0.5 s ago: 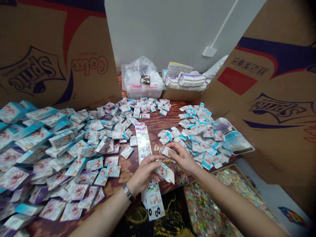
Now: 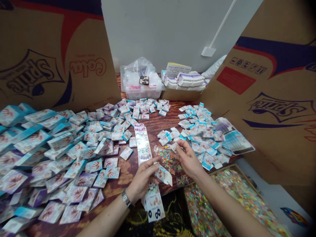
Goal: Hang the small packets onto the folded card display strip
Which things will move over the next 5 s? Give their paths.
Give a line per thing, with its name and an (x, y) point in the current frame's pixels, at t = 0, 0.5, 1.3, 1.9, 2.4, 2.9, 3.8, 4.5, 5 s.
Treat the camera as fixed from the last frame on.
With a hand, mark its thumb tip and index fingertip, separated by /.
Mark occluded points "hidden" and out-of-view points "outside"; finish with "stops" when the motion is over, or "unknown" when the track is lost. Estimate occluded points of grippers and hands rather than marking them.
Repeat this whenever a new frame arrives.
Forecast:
small blue and white carton: (163, 174) (169, 175) (153, 168) (148, 170) (148, 169) (147, 164) (147, 164) (144, 162) (144, 162)
nail sticker strip: (174, 147) (168, 156) (161, 164) hidden hidden hidden hidden hidden hidden
left hand: (161, 165)/(162, 158) (165, 165)/(166, 158) (150, 162)/(150, 163) (148, 162)/(146, 164) (149, 175)/(148, 159) (144, 172)/(147, 157) (143, 171)/(149, 159) (143, 169)/(139, 150) (143, 169)/(140, 150)
right hand: (175, 147)/(175, 145) (170, 154)/(171, 151) (168, 169)/(158, 167) (162, 173)/(153, 172) (158, 165)/(151, 164) (153, 164)/(149, 162) (151, 162)/(148, 159) (150, 170)/(143, 158) (151, 165)/(143, 159)

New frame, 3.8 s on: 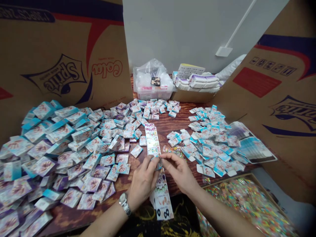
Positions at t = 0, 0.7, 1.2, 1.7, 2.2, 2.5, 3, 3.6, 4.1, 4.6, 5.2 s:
small blue and white carton: (157, 163) (155, 161) (156, 161) (157, 161) (156, 161) (152, 164) (136, 143) stops
nail sticker strip: (154, 150) (154, 150) (154, 150) (154, 150) (154, 150) (154, 150) (154, 150) (154, 150) (151, 174) (146, 196) outside
left hand: (154, 170)/(160, 158) (154, 167)/(152, 149) (154, 168)/(153, 149) (154, 168)/(154, 149) (154, 168)/(152, 149) (150, 169)/(150, 151) (137, 160)/(137, 147) (157, 188)/(161, 177) (157, 188)/(160, 179) (145, 158)/(159, 161) (145, 160)/(158, 156)
right hand: (163, 161)/(160, 158) (162, 170)/(156, 157) (163, 165)/(156, 158) (162, 164)/(157, 158) (161, 166)/(155, 159) (157, 166)/(151, 160) (157, 168)/(150, 148) (155, 163)/(150, 149) (154, 160)/(151, 155) (167, 172)/(156, 168) (155, 184)/(151, 164)

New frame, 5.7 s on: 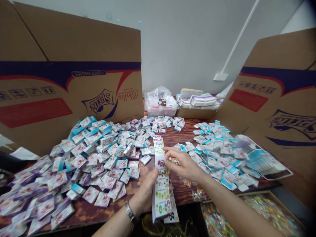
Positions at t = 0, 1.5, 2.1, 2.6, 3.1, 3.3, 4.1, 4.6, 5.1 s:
small blue and white carton: hidden hidden (178, 146) (178, 146) (178, 146) (181, 146) (176, 139) (158, 161) (160, 165)
nail sticker strip: (162, 179) (173, 174) (166, 162) (168, 157) (180, 147) (188, 148) (175, 161) (178, 151) (164, 151)
clear packet of colorful beads: hidden hidden hidden hidden hidden hidden hidden (177, 158) (167, 157)
left hand: (159, 167)/(168, 172) (166, 169)/(174, 177) (166, 182)/(167, 170) (165, 163)/(169, 164) (178, 156)/(177, 151) (185, 143)/(183, 141) (175, 143)/(175, 133) (157, 165)/(158, 153) (157, 169)/(160, 155)
right hand: (167, 162)/(167, 164) (177, 160)/(171, 158) (169, 179)/(163, 173) (170, 166)/(167, 162) (183, 157)/(181, 159) (191, 155)/(189, 155) (176, 165)/(173, 163) (179, 156)/(176, 156) (170, 165)/(164, 165)

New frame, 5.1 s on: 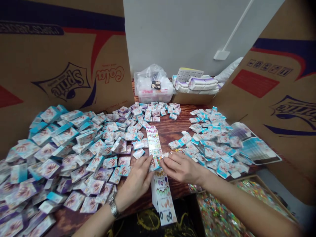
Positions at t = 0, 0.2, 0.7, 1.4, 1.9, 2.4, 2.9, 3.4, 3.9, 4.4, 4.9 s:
nail sticker strip: (159, 176) (159, 176) (159, 176) (159, 176) (159, 176) (159, 176) (159, 176) (159, 176) (159, 176) (156, 167) (156, 168)
left hand: (152, 171)/(155, 154) (151, 170)/(154, 153) (150, 172)/(154, 155) (151, 170)/(157, 156) (153, 168)/(157, 152) (153, 171)/(159, 158) (152, 169)/(154, 153) (148, 166)/(148, 150) (142, 158)/(142, 145) (151, 164)/(164, 172) (155, 168)/(161, 170)
right hand: (167, 167)/(160, 167) (165, 169)/(159, 168) (165, 168)/(157, 165) (166, 161)/(163, 157) (165, 165)/(160, 159) (162, 162)/(161, 154) (160, 160)/(157, 158) (158, 167)/(152, 158) (159, 171)/(154, 150) (163, 163)/(157, 159) (164, 160)/(157, 158)

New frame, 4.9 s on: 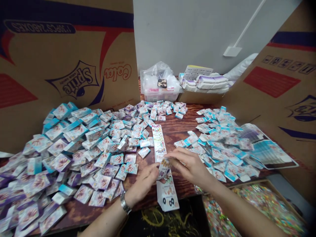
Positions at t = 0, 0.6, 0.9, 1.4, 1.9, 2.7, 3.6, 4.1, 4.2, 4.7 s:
small blue and white carton: (180, 144) (180, 144) (180, 144) (180, 144) (176, 144) (168, 147) (163, 164) (165, 163) stops
nail sticker strip: (164, 167) (159, 165) (165, 164) (197, 146) (173, 161) (177, 164) hidden hidden hidden hidden
left hand: (162, 167)/(168, 169) (162, 177)/(166, 166) (163, 166)/(167, 163) (189, 148)/(188, 140) (186, 147)/(185, 142) (169, 152)/(170, 139) (161, 171)/(166, 156) (162, 170)/(166, 155) stops
right hand: (172, 160)/(165, 157) (165, 176)/(156, 171) (165, 168)/(162, 161) (198, 148)/(197, 151) (175, 168)/(170, 164) (178, 167)/(176, 164) (175, 169)/(166, 167) (172, 163)/(172, 159) (173, 165)/(170, 162) (174, 167)/(168, 164)

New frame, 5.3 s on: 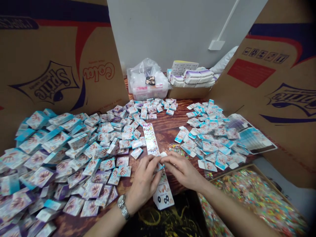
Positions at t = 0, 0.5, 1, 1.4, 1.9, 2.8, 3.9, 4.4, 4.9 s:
small blue and white carton: hidden hidden hidden (180, 137) (180, 137) (180, 137) (180, 137) (177, 136) (152, 146)
nail sticker strip: (154, 151) (154, 151) (154, 151) (154, 151) (154, 151) (155, 166) (167, 148) (178, 129) (168, 137)
left hand: (157, 170)/(162, 157) (156, 170)/(160, 157) (154, 168)/(154, 151) (137, 142)/(131, 127) (158, 175)/(160, 164) (159, 170)/(163, 174) (163, 159)/(158, 151) (164, 157)/(164, 153) (160, 150)/(149, 138)
right hand: (166, 164)/(159, 164) (163, 161)/(160, 157) (162, 171)/(155, 159) (155, 160)/(150, 140) (154, 158)/(150, 151) (163, 152)/(157, 150) (169, 147)/(169, 150) (176, 133)/(177, 135) (168, 140)/(166, 143)

